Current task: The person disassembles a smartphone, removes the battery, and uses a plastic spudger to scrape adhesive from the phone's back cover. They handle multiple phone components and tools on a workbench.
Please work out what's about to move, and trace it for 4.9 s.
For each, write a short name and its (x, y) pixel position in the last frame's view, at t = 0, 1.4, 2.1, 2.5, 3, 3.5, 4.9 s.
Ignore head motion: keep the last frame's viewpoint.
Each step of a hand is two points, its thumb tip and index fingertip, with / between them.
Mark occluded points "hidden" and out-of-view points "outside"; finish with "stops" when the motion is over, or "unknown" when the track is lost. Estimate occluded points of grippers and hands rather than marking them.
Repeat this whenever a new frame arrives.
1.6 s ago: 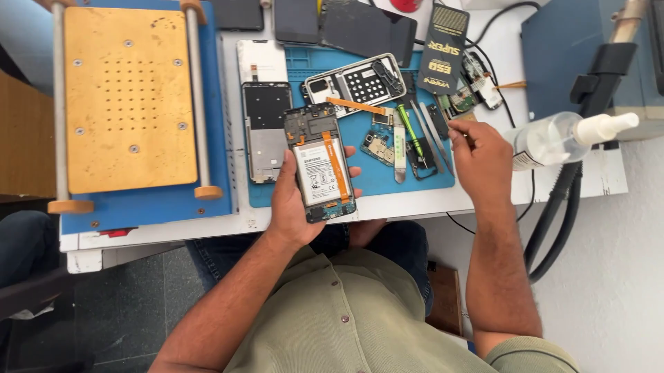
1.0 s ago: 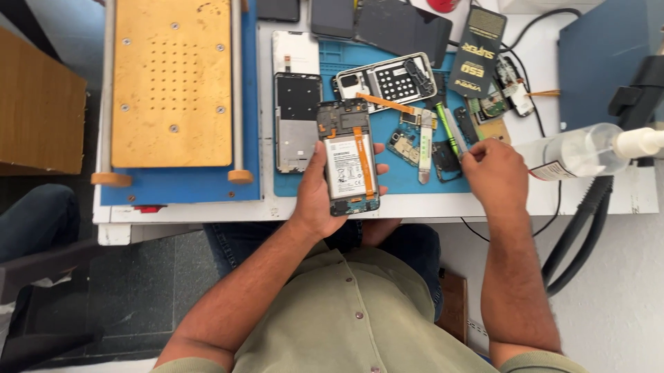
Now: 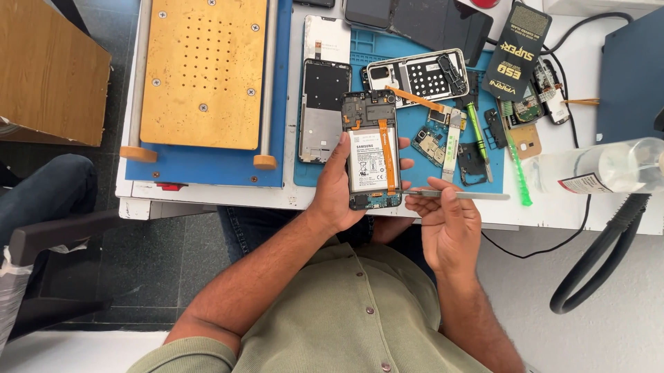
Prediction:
metal tweezers: (456, 194) (451, 188) (442, 186) (445, 192) (451, 194) (447, 191) (453, 214)
right hand: (452, 192)/(431, 183) (428, 190)/(426, 185) (428, 190)/(429, 185) (428, 196)/(429, 192) (430, 196)/(431, 190) (427, 192)/(430, 188) (419, 212)/(420, 207)

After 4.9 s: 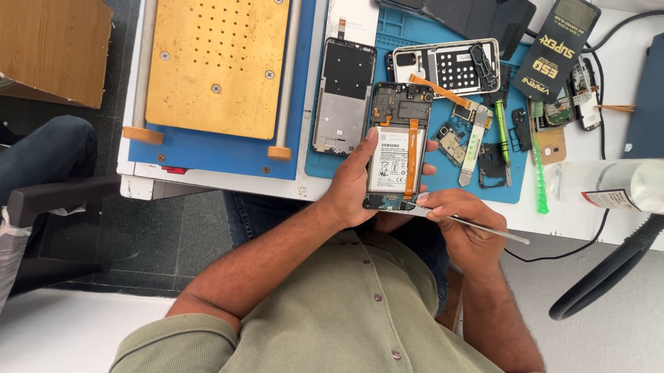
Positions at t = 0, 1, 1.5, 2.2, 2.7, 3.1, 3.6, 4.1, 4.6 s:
smartphone chassis with Samsung battery: (397, 147) (400, 143) (395, 139) (400, 141) (406, 156) (427, 170) (430, 179) (426, 180) (414, 172)
metal tweezers: (472, 224) (463, 231) (457, 239) (509, 135) (494, 130) stops
left hand: (369, 128)/(419, 129) (372, 126)/(420, 126) (368, 119)/(417, 120) (374, 131)/(415, 121) (399, 170)/(406, 122) (425, 185)/(417, 109) (430, 152)/(419, 60) (422, 160)/(419, 61) (402, 152)/(417, 53)
right hand: (433, 215)/(435, 211) (425, 215)/(428, 212) (424, 227)/(429, 225) (508, 149)/(513, 151) (448, 184)/(457, 154) (413, 218)/(434, 147) (418, 232)/(440, 156) (412, 235)/(439, 153) (407, 221)/(437, 145)

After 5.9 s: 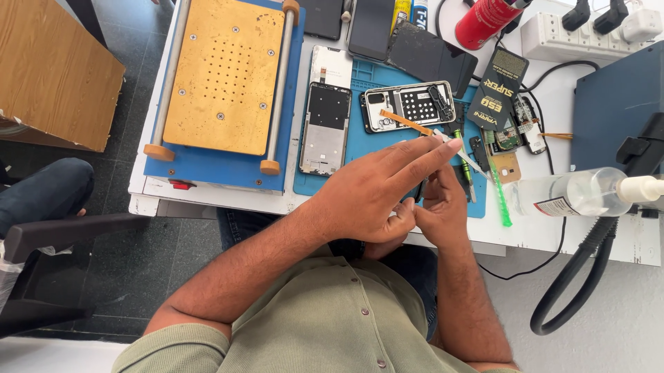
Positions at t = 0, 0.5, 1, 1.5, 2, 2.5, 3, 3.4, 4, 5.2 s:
smartphone chassis with Samsung battery: (422, 184) (418, 177) (419, 177) (423, 178) (428, 175) (425, 178) (421, 179) (418, 181) (418, 173) (415, 145)
black card with gold ESD Super lettering: (497, 89) (497, 89) (497, 89) (497, 89) (497, 89) (497, 89) (497, 89) (497, 89) (497, 89) (537, 135)
left hand: (404, 204)/(453, 143) (396, 202)/(443, 142) (401, 199)/(435, 145) (418, 211)/(418, 166) (416, 209)/(421, 159) (412, 211)/(433, 145) (403, 200)/(440, 145) (403, 201)/(439, 147) (404, 204)/(422, 156) (418, 133)/(407, 99)
right hand: (400, 202)/(426, 144) (395, 199)/(422, 143) (395, 203)/(422, 145) (399, 209)/(421, 148) (404, 209)/(420, 149) (406, 209)/(425, 147) (405, 205)/(423, 146) (404, 206)/(426, 144) (491, 167)/(498, 152) (472, 166)/(491, 151)

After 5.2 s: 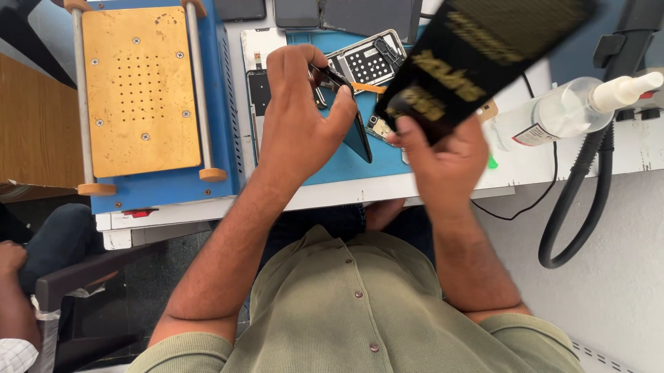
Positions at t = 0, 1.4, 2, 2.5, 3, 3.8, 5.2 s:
smartphone chassis with Samsung battery: (344, 109) (367, 110) (401, 115) (376, 115) (375, 116) (379, 121) (391, 114)
copper-backed display panel: (350, 117) (366, 115) (400, 119) (375, 119) (374, 120) (376, 124) (389, 117)
black card with gold ESD Super lettering: (479, 60) (453, 114) (433, 113) (422, 97) (418, 105) (412, 113) (409, 120)
left hand: (344, 95)/(320, 62) (372, 117)/(351, 63) (392, 140)/(387, 86) (358, 87)/(363, 83) (364, 96)/(368, 90) (359, 104)/(354, 108) (352, 109)/(347, 117)
right hand: (406, 116)/(422, 93) (398, 140)/(400, 137) (447, 161)/(457, 152) (452, 115)/(455, 109) (425, 130)/(435, 112) (414, 137)/(422, 125) (408, 140)/(414, 136)

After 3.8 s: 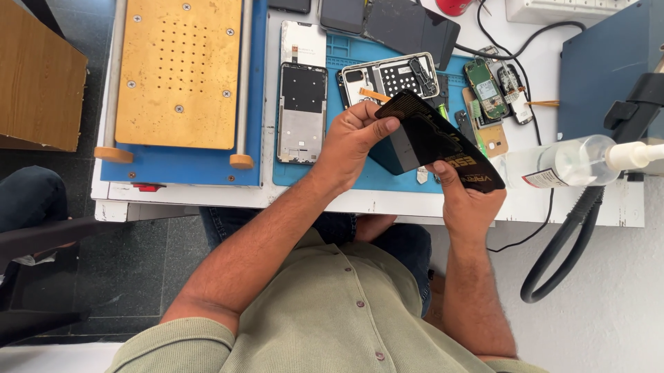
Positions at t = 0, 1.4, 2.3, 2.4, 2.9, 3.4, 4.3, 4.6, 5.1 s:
smartphone chassis with Samsung battery: (409, 142) (419, 137) (423, 141) (423, 140) (425, 137) (425, 136) (422, 140) (422, 142) (418, 129)
copper-backed display panel: (406, 144) (416, 140) (419, 144) (420, 143) (421, 139) (422, 138) (418, 142) (418, 146) (419, 129)
black card with gold ESD Super lettering: (440, 140) (434, 148) (435, 156) (434, 155) (427, 148) (423, 148) (416, 156) (419, 155) (439, 142)
left hand: (394, 122)/(387, 125) (384, 125)/(376, 132) (388, 130)/(380, 136) (387, 129)/(379, 136) (378, 127)/(369, 136) (376, 126)/(370, 132) (374, 135)/(361, 145) (376, 137)/(377, 133) (384, 142)/(385, 123)
right hand: (437, 163)/(445, 153) (430, 164)/(434, 161) (419, 171)/(427, 165) (420, 171)/(430, 162) (422, 165)/(428, 160) (412, 169)/(420, 164) (406, 175)/(411, 175) (410, 175)/(417, 173) (429, 161)/(436, 148)

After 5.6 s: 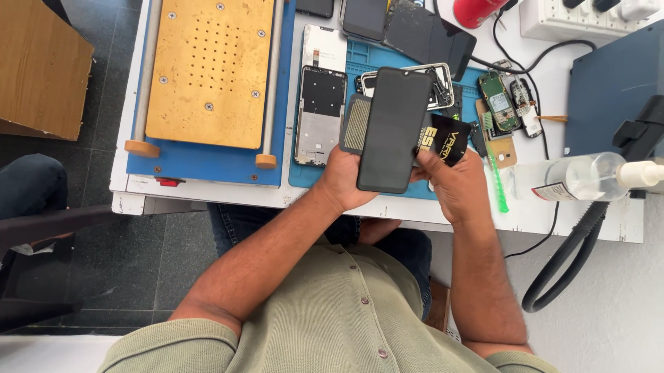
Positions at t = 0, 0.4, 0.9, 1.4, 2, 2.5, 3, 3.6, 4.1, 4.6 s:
smartphone chassis with Samsung battery: (394, 131) (392, 132) (392, 124) (438, 112) (420, 97) (361, 127) (354, 151) (353, 157) stops
copper-backed display panel: (394, 131) (392, 132) (393, 124) (441, 127) (452, 118) (472, 136) (487, 120) (429, 61) (421, 12) (419, 14)
black card with gold ESD Super lettering: (428, 137) (470, 81) (448, 100) stops
left hand: (368, 126)/(403, 133) (358, 109)/(412, 111) (373, 111)/(400, 95) (448, 135)/(425, 57) (425, 126)/(398, 51) (329, 112)/(371, 98) (322, 129)/(370, 123) (322, 134)/(367, 130) (319, 133)/(365, 129) (317, 132)/(364, 128)
right hand: (423, 151)/(418, 143) (509, 105)/(495, 105) (454, 128)/(493, 97) (418, 161)/(414, 124) (428, 158)/(434, 106) (502, 166)/(449, 130) (488, 145)/(488, 125) (449, 55)/(450, 55) outside outside

